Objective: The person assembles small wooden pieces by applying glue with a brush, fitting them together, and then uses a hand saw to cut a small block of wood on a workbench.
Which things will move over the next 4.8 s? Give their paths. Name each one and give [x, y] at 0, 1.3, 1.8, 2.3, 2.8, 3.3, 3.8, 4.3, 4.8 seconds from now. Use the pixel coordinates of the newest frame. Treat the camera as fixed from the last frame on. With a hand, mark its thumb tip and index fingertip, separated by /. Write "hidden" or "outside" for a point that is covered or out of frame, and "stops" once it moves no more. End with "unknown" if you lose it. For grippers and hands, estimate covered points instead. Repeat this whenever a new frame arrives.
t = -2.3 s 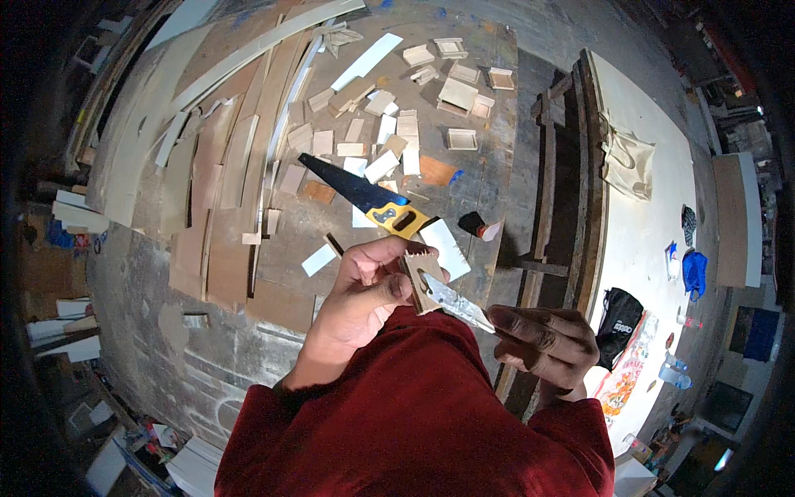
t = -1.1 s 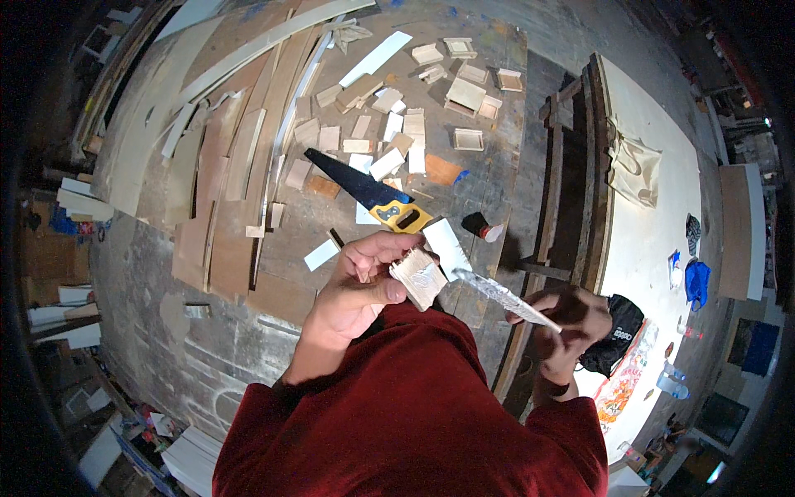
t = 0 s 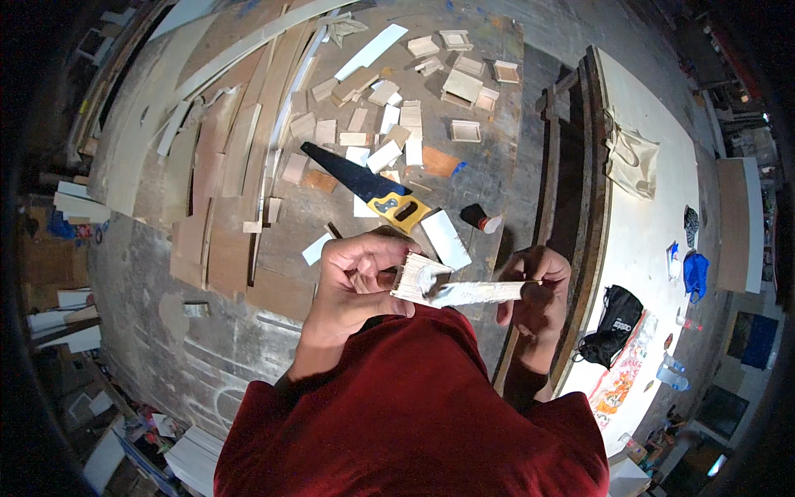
small square plywood block: [420, 280] [402, 247] [397, 247] [392, 251] [383, 245] [390, 239] [403, 262] [411, 285] [410, 274]
flat glue-covered spreading stick: [482, 292] [474, 288] [468, 281] [437, 262] [421, 280] [447, 264] [481, 296] [493, 285] [502, 277]
left hand: [407, 312]/[402, 250] [402, 274]/[379, 224] [394, 270]/[370, 224] [387, 271]/[371, 219] [375, 264]/[369, 215] [389, 261]/[369, 209] [397, 293]/[381, 225] [407, 311]/[397, 252] [403, 307]/[393, 241]
right hand: [527, 285]/[531, 289] [501, 350]/[504, 350] [495, 343]/[504, 339] [488, 327]/[483, 320] [473, 333]/[471, 324] [480, 326]/[491, 325] [531, 307]/[529, 305] [546, 295]/[544, 296] [537, 281]/[544, 271]

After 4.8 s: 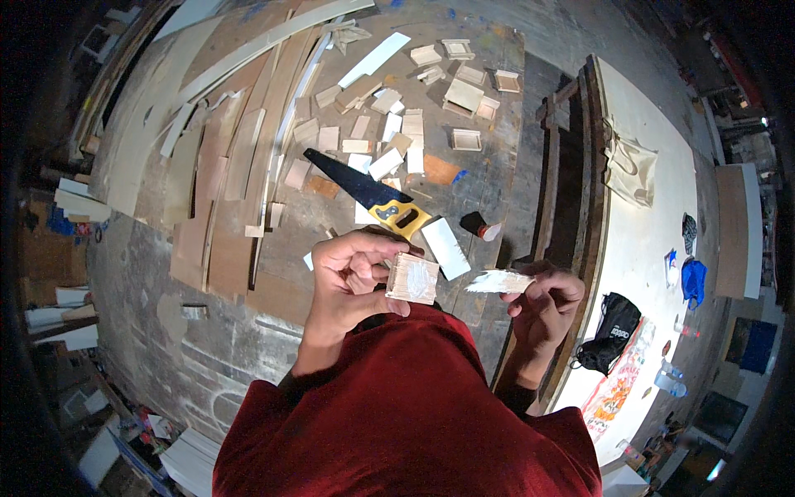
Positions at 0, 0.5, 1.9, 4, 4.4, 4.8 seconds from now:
small square plywood block: [412, 278] [419, 274] [416, 268] [414, 263] [408, 259] [412, 255]
flat glue-covered spreading stick: [501, 282] [496, 284] [482, 275] [443, 272] [444, 273] [449, 258]
left hand: [405, 310]/[396, 246] [409, 301]/[405, 245] [410, 295]/[397, 236] [390, 269]/[391, 234] [402, 275]/[380, 235] [405, 273]/[383, 232]
right hand: [535, 286]/[541, 276] [534, 277]/[519, 282] [529, 271]/[519, 277] [470, 299]/[474, 280] [473, 298]/[475, 281] [488, 284]/[485, 272]

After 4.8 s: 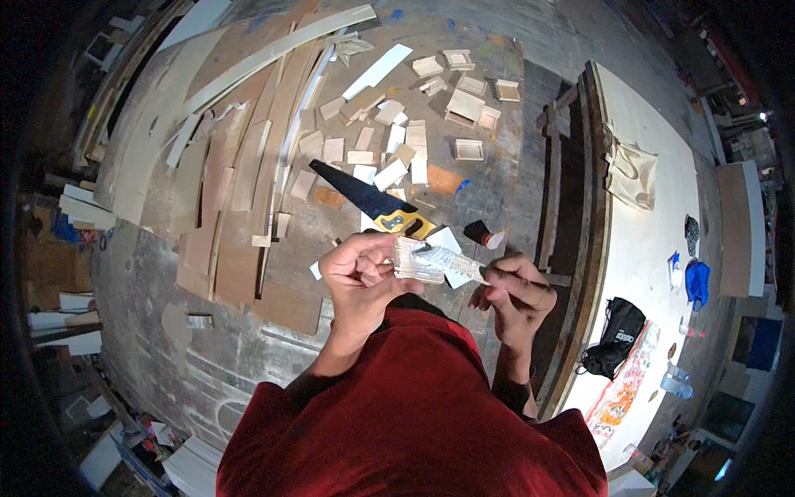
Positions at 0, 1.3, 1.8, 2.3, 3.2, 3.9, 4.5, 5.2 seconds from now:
small square plywood block: [417, 261] [409, 251] [407, 256] [385, 262] [372, 294] [360, 298] [296, 314] [259, 285]
flat glue-covered spreading stick: [453, 263] [432, 249] [456, 254] [428, 283] [405, 260] [487, 250] [501, 242] [501, 241]
left hand: [411, 278]/[390, 239] [409, 269]/[384, 232] [406, 273]/[380, 238] [387, 279]/[363, 247] [345, 294]/[363, 272] [345, 303]/[346, 280] [289, 327]/[283, 301] [263, 298]/[245, 279]
right hand: [491, 288]/[488, 276] [469, 274]/[466, 260] [476, 283]/[473, 272] [462, 294]/[458, 283] [440, 275]/[436, 265] [511, 267]/[506, 266] [513, 244]/[517, 243] [378, 283]/[381, 283]

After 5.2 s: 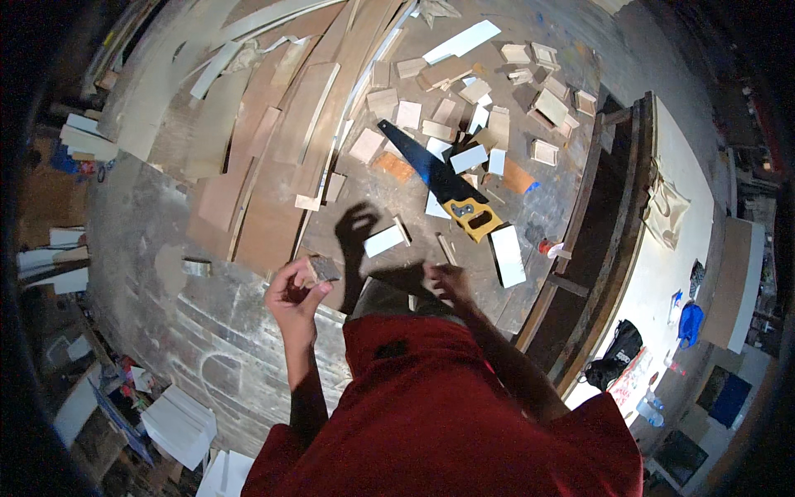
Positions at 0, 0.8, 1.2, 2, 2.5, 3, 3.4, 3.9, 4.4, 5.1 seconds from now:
small square plywood block: [324, 268] [292, 282] [289, 285] [302, 246] [415, 248] [491, 261] [512, 260] [519, 269] [523, 269] [529, 274]
T-shaped wooden assembly with white face: [386, 239] [381, 238] [389, 235] [376, 236] [453, 288] [595, 311] [603, 332] [600, 343] [608, 343] [609, 344]
left hand: [328, 285]/[306, 259] [296, 293]/[276, 273] [291, 295]/[278, 278] [304, 260]/[294, 237] [410, 263]/[413, 220] [476, 278]/[489, 233] [505, 272]/[501, 228] [512, 279]/[509, 243] [518, 279]/[515, 241] [522, 279]/[516, 251]
right hand: [434, 270]/[433, 269] [381, 235]/[412, 262] [382, 237]/[417, 257] [419, 239]/[409, 236] [459, 298]/[456, 262] [515, 305]/[514, 266] [523, 317]/[525, 272] [526, 320]/[530, 274] [534, 320]/[533, 277] [536, 320]/[532, 280]

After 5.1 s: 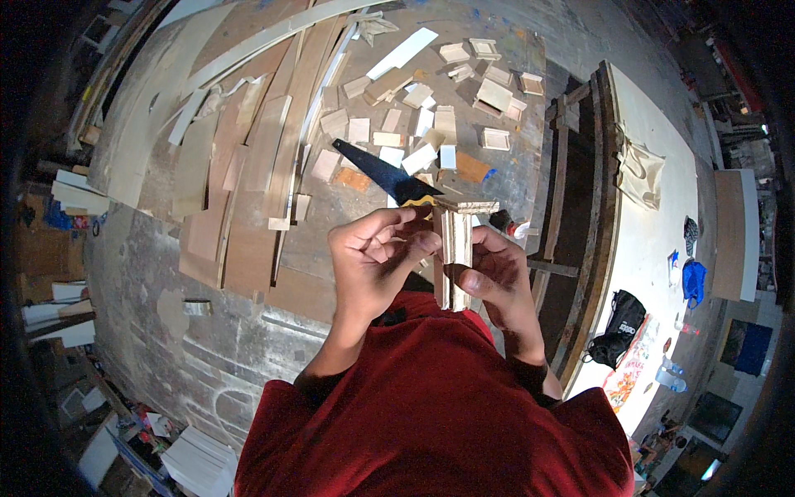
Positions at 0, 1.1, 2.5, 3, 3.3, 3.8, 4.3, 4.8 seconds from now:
small square plywood block: [439, 234] [459, 252] [441, 268] [417, 286] [426, 275] [429, 251] [438, 241] hidden
T-shaped wooden assembly with white face: [458, 253] [478, 286] [465, 277] [445, 292] [449, 283] [447, 264] [455, 253] [454, 226]
left hand: [433, 239]/[421, 215] [429, 276]/[459, 223] [443, 298]/[455, 206] [423, 306]/[439, 224] [435, 284]/[430, 187] [417, 263]/[414, 237] [426, 263]/[425, 232] [450, 248]/[433, 221]
right hand: [458, 277]/[452, 242] [503, 266]/[457, 249] [487, 289]/[458, 251] [457, 324]/[443, 282] [455, 314]/[448, 274] [447, 284]/[450, 247] [450, 275]/[456, 237] [443, 265]/[469, 230]

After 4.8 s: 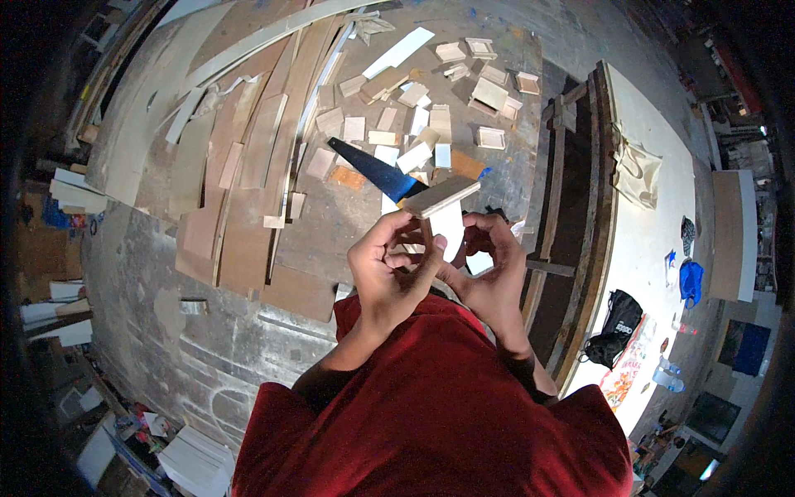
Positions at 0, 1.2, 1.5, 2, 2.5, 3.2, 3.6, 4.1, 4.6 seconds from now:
T-shaped wooden assembly with white face: [445, 221] [432, 227] [429, 225] [424, 225] [317, 230] [310, 231] [296, 232] [290, 244] [319, 257]
left hand: [441, 243]/[424, 216] [432, 224]/[426, 209] [428, 218]/[425, 215] [420, 221]/[413, 214] [315, 225]/[312, 220] [308, 227]/[306, 225] [296, 227]/[292, 228] [290, 240]/[286, 238] [314, 257]/[312, 252]
right hand: [434, 261]/[461, 225] [440, 253]/[442, 248] [434, 251]/[437, 251] [437, 242]/[435, 251] [413, 258]/[421, 249] [415, 246]/[419, 240] [418, 242]/[421, 239] [402, 269]/[405, 257] [405, 262]/[406, 255]

